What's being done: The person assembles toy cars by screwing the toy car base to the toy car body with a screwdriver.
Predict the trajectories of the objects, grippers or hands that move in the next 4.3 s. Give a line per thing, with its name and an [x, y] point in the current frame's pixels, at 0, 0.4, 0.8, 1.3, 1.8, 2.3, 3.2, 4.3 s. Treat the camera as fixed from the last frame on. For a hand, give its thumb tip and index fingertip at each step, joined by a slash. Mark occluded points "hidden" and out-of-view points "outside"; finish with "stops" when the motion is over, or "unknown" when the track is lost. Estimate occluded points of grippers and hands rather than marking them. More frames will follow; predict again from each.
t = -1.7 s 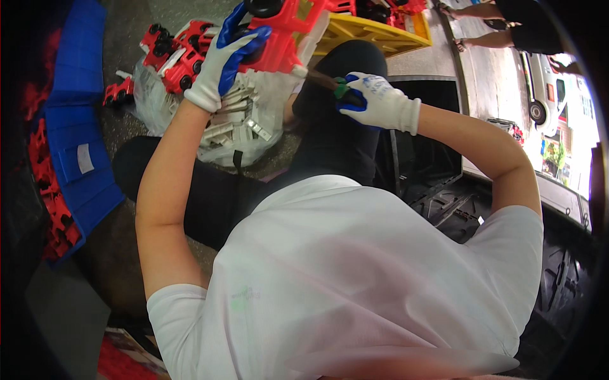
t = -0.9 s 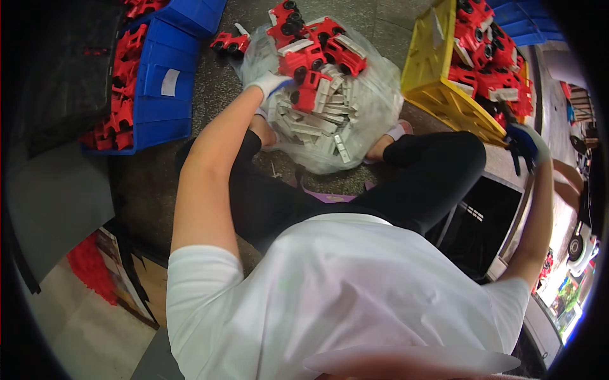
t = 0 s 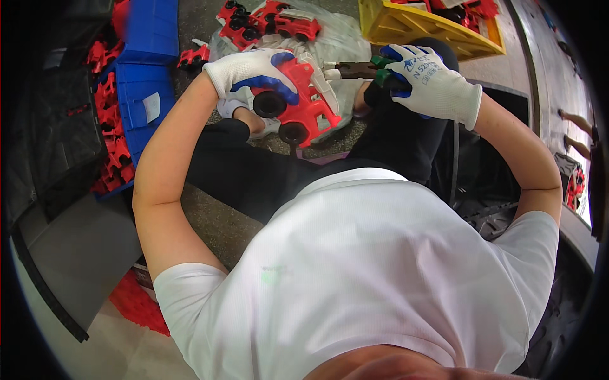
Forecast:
green-handled pliers: [369, 70] [380, 90] [375, 99] [378, 83] [389, 97] [385, 105] [495, 55] [407, 19]
red toy fire truck: [297, 101] [313, 113] [316, 112] [292, 29] [307, 15] [324, 22] [492, 23] [492, 23]
left hand: [284, 98]/[300, 72] [321, 112]/[324, 83] [325, 118]/[329, 75] [289, 59]/[301, 32] [302, 47]/[329, 38] [327, 49]/[352, 43] [233, 64]/[221, 45] [285, 78]/[274, 79]
right hand: [399, 93]/[389, 66] [403, 117]/[400, 91] [396, 117]/[393, 98] [392, 111]/[397, 82] [397, 126]/[390, 128] [392, 136]/[384, 138] [486, 50]/[490, 58] [418, 28]/[406, 31]

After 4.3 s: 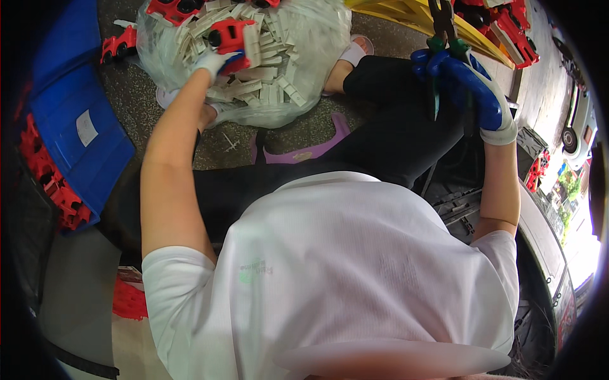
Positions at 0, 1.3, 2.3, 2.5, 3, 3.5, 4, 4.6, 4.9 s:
green-handled pliers: [445, 40] [353, 104] [420, 75] [431, 105] [419, 92] [428, 98] [406, 103] [401, 94] [513, 62]
red toy fire truck: [234, 45] [263, 49] [281, 113] [296, 118] [288, 96] [311, 98] [303, 114] [284, 66] hidden
left hand: [239, 54]/[223, 51] [275, 63]/[230, 31] [264, 114]/[258, 55] [269, 121]/[283, 75] [276, 105]/[274, 31] [305, 114]/[309, 16] [310, 130]/[316, 36] [288, 77]/[271, 1] [153, 29]/outside
right hand: [457, 64]/[435, 52] [356, 141]/[361, 103] [442, 91]/[437, 75] [450, 103]/[448, 83] [425, 138]/[426, 84] [425, 139]/[430, 91] [417, 141]/[412, 113] [405, 131]/[408, 101] [505, 69]/[500, 59]

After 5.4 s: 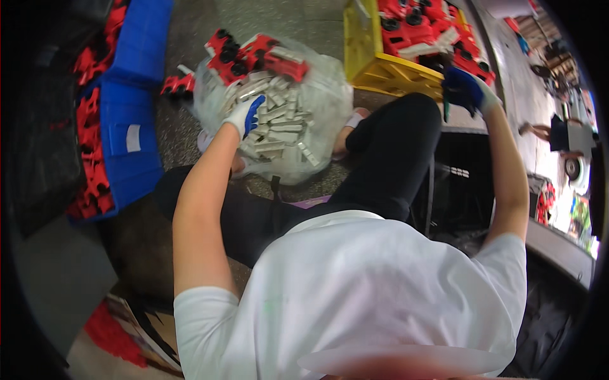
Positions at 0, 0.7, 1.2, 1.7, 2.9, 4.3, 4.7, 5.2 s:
green-handled pliers: [447, 84] [420, 86] [399, 81] [368, 75] [395, 117] [380, 136] [381, 135] [382, 131]
red toy fire truck: [285, 64] [294, 64] [315, 55] [330, 102] [320, 117] [316, 109] [323, 93] [328, 106]
left hand: [262, 93]/[263, 100] [277, 70]/[287, 48] [294, 68]/[300, 51] [279, 85]/[278, 63] [303, 101]/[309, 83] [285, 88]/[302, 78] [288, 84]/[294, 64] [308, 99]/[310, 74]
right hand: [457, 70]/[448, 72] [420, 103]/[410, 103] [390, 99]/[381, 100] [368, 87]/[351, 87] [406, 149]/[405, 117] [398, 158]/[392, 130] [387, 165]/[394, 137] [389, 162]/[395, 132]

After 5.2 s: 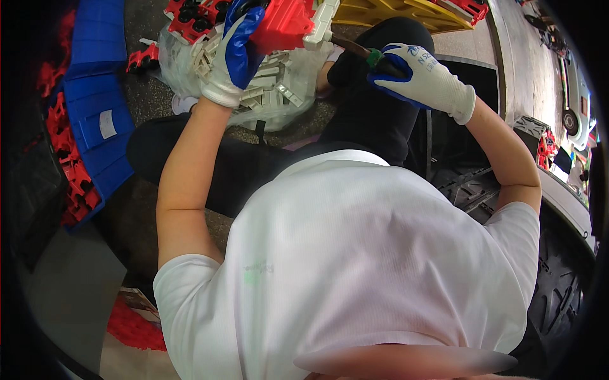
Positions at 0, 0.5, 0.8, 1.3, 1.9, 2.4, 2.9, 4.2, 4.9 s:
green-handled pliers: [366, 53] [369, 73] [367, 68] [386, 58] [377, 72] [376, 84] [480, 31] [322, 16] outside
red toy fire truck: [290, 21] [308, 40] [305, 35] [300, 8] [323, 6] [334, 17] outside [351, 30] [351, 30]
red toy fire truck: [143, 57] [143, 57] [143, 57] [143, 57] [143, 57] [143, 57] [143, 57] [147, 54] [248, 29]
left hand: [272, 27]/outside [287, 35]/[288, 20] [289, 30]/[284, 17] [278, 6]/outside [304, 22]/outside [315, 36]/outside [254, 6]/outside [148, 50]/[134, 83] [238, 28]/[236, 20]
right hand: [379, 87]/[382, 55] [377, 95]/[384, 75] [373, 93]/[381, 70] [396, 86]/[384, 80] [385, 102]/[384, 81] [386, 114]/[385, 91] [466, 30]/[467, 36] [328, 28]/[320, 30] outside

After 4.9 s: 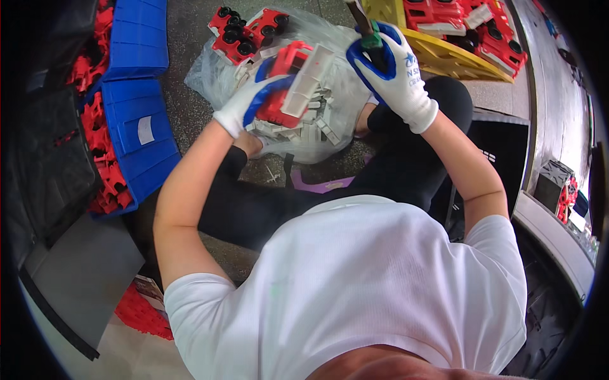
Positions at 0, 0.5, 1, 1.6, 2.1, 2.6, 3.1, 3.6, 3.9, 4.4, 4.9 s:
green-handled pliers: [366, 30] [376, 69] [371, 148] [362, 183] [394, 110] [365, 107] [398, 114] [407, 121] [410, 126] [405, 130] [419, 118]
red toy fire truck: [293, 84] [329, 124] [327, 172] [327, 194] [304, 139] [299, 85] [297, 93] [321, 101] [329, 106] [326, 109] [340, 93]
left hand: [282, 76]/[280, 60] [316, 134]/[333, 110] [316, 170]/[333, 143] [307, 144]/[331, 140] [228, 147]/[269, 121] [285, 89]/[281, 65] [278, 92]/[282, 75] [305, 98]/[310, 77] [318, 108]/[315, 75] [317, 116]/[313, 76] [277, 75]/[321, 79]
right hand: [350, 61]/[362, 45] [372, 114]/[374, 76] [376, 178]/[373, 154] [380, 202]/[373, 187] [381, 155]/[374, 137] [349, 143]/[350, 121] [398, 155]/[398, 127] [418, 158]/[418, 118] [416, 160]/[419, 126] [410, 163]/[416, 134] [436, 137]/[439, 118]

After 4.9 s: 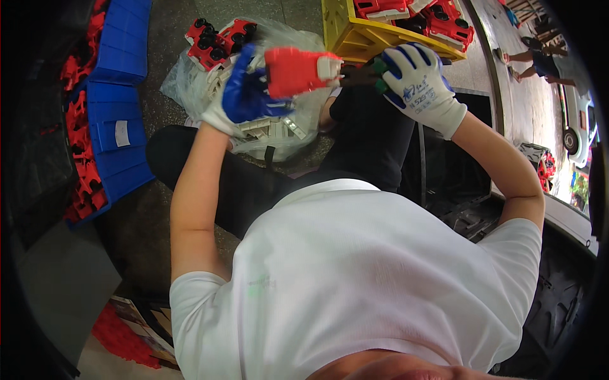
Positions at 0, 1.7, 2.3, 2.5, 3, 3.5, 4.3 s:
green-handled pliers: [369, 74] [350, 85] [433, 6] [443, 14] outside [359, 2] [443, 3]
red toy fire truck: [352, 70] [352, 70] [352, 70] [352, 70] [352, 70] [371, 74] [451, 27]
red toy fire truck: [300, 71] [291, 33] outside outside outside outside hidden
left hand: [245, 50]/[283, 57] [268, 47]/[253, 17] [247, 58]/[259, 57] [263, 64]/[271, 65] [345, 76]/[341, 57] [353, 68]/[349, 54] [430, 35]/[438, 5]
right hand: [388, 90]/[387, 70] [360, 111]/[362, 93] outside/[424, 5] outside/[433, 9] outside [364, 15]/[364, 21] [432, 26]/[448, 12]

